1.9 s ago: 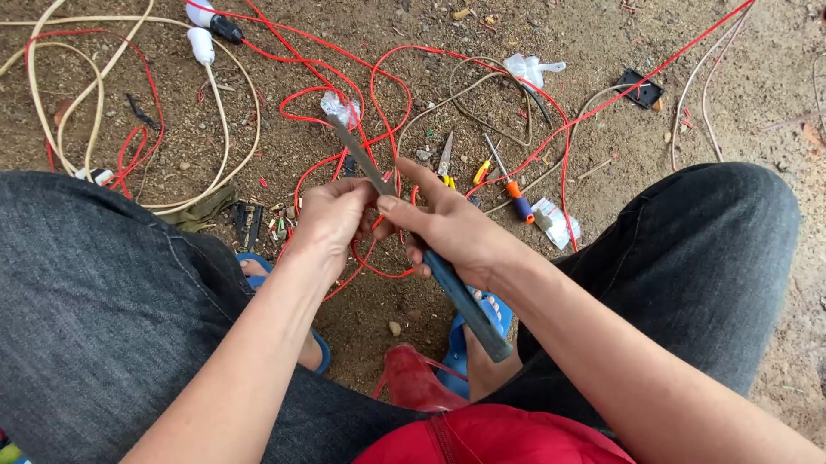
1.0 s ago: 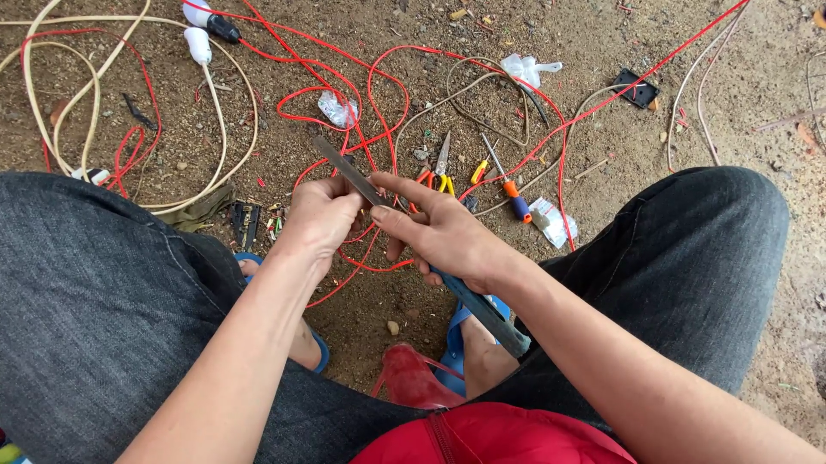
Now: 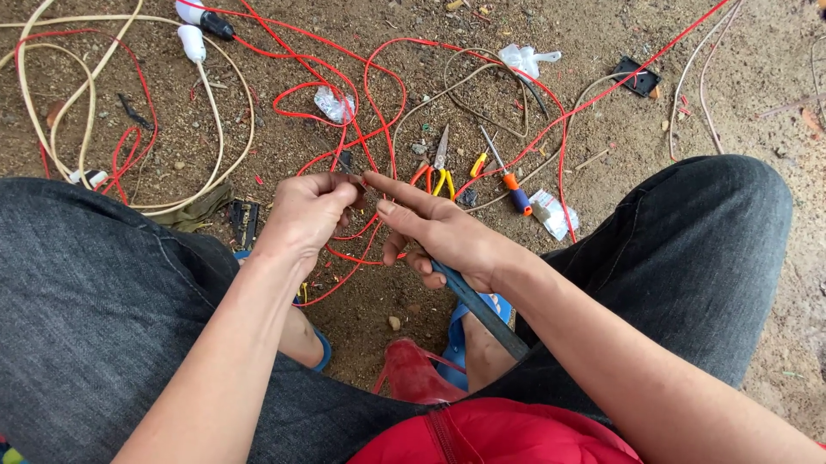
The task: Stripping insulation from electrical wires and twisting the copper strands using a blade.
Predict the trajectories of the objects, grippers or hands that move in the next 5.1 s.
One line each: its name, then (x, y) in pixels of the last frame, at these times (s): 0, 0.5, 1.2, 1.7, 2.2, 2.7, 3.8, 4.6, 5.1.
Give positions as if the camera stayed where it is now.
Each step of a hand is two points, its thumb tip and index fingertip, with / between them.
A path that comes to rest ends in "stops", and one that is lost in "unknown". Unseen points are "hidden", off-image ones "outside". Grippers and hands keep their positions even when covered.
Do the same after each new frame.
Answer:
left hand: (349, 195)/(363, 189) (352, 192)/(362, 195) (362, 196)/(367, 202) (363, 169)/(372, 186) (371, 171)/(372, 190) (370, 168)/(371, 190) (372, 163)/(368, 189) stops

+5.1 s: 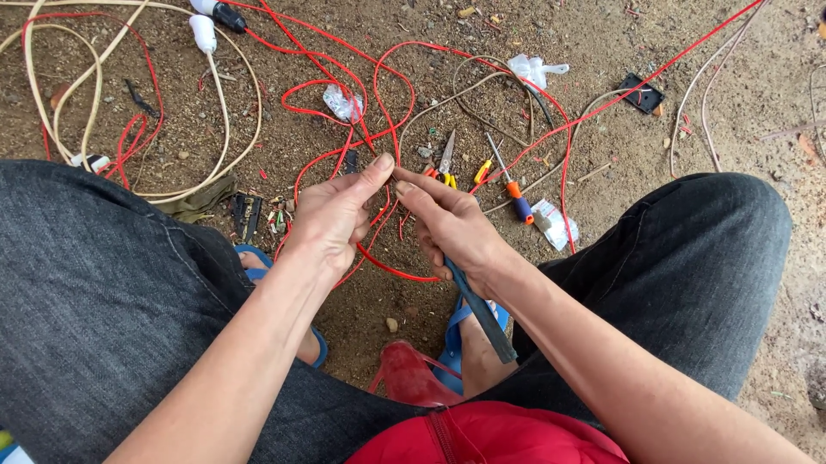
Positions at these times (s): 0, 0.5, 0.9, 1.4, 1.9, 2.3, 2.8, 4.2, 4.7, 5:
left hand: (386, 160)/(380, 187) (386, 159)/(379, 188) (388, 160)/(379, 191) (386, 161)/(380, 189) (380, 183)/(377, 188) (374, 194)/(373, 200) (372, 197)/(380, 199) (370, 196)/(380, 204) (367, 194)/(380, 197) (361, 193)/(377, 193)
right hand: (406, 189)/(399, 174) (407, 190)/(398, 175) (407, 190)/(399, 177) (408, 190)/(400, 170) (406, 190)/(396, 171) (399, 209)/(392, 191) (395, 204)/(391, 180) (394, 209)/(389, 185) (395, 205)/(391, 177) (389, 214)/(387, 182)

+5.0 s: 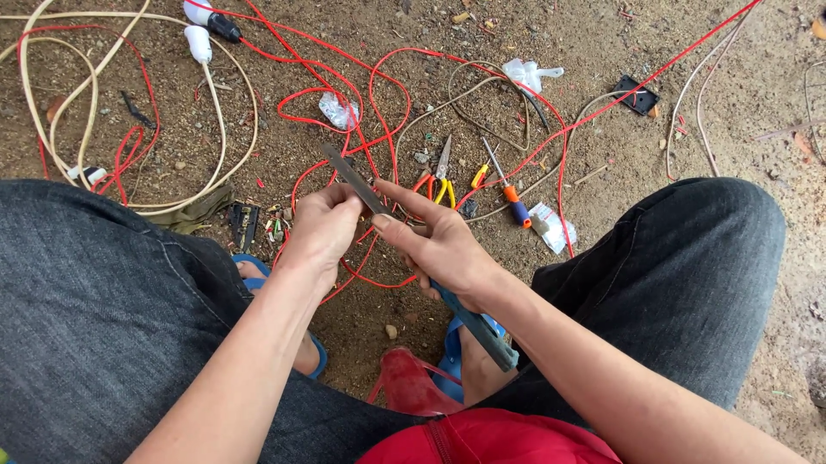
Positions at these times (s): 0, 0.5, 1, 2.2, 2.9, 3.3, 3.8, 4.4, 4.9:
blade with blue handle: (418, 259) (421, 265) (426, 266) (427, 266) (424, 260) (446, 252) (427, 270) stops
right hand: (383, 220)/(381, 187) (384, 220)/(380, 196) (387, 213)/(383, 196) (394, 218)/(388, 197) (391, 212)/(385, 186) (413, 199)/(410, 169) (392, 216)/(385, 192) stops

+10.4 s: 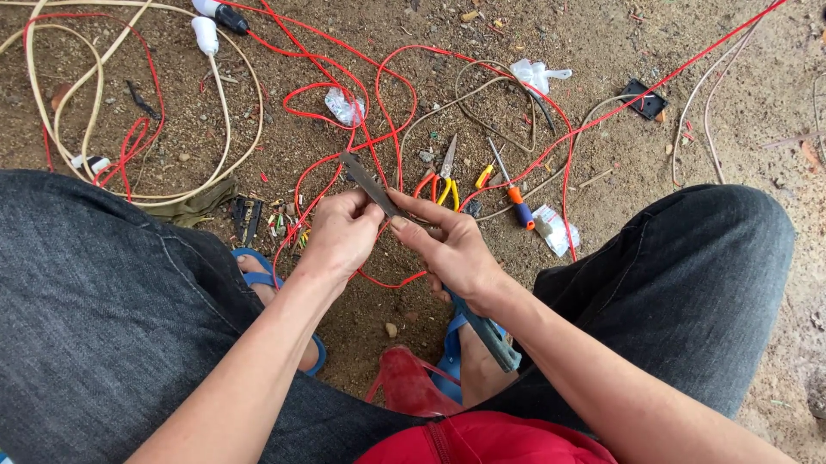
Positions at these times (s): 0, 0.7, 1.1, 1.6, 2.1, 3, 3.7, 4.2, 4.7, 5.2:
right hand: (398, 220)/(393, 197) (395, 221)/(396, 190) (398, 221)/(398, 199) (398, 223)/(400, 200) (396, 226)/(397, 200) (402, 216)/(394, 196) (399, 221)/(397, 197) (398, 222)/(395, 197) (402, 220)/(396, 198) (413, 214)/(406, 196)

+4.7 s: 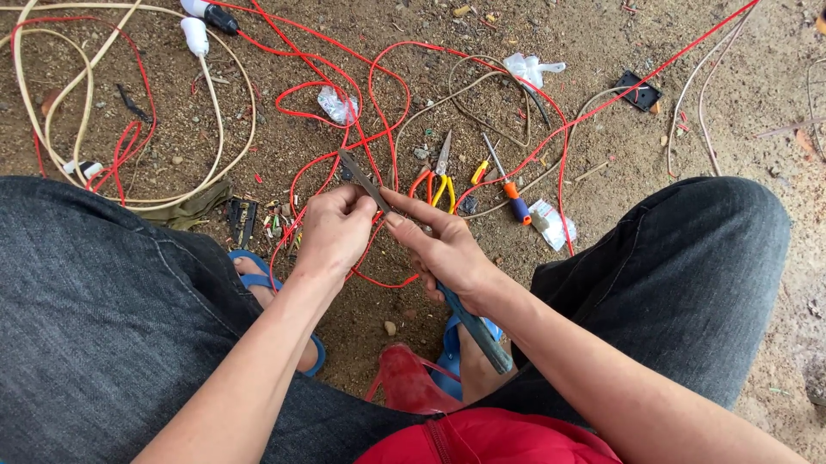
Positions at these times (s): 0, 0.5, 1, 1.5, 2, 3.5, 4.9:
blade with blue handle: (425, 264) (434, 256) (425, 271) (422, 274) (427, 277) (437, 229) (423, 244)
left hand: (366, 206)/(385, 213) (378, 207)/(396, 211) (368, 206)/(385, 215) (366, 207)/(379, 213) (369, 200)/(381, 221) (377, 171)/(395, 170) (358, 176)/(381, 179)
right hand: (395, 217)/(389, 196) (407, 212)/(400, 193) (396, 220)/(390, 195) (391, 222)/(385, 201) (395, 213)/(392, 198) (432, 139)/(424, 191) (391, 195)/(391, 166)

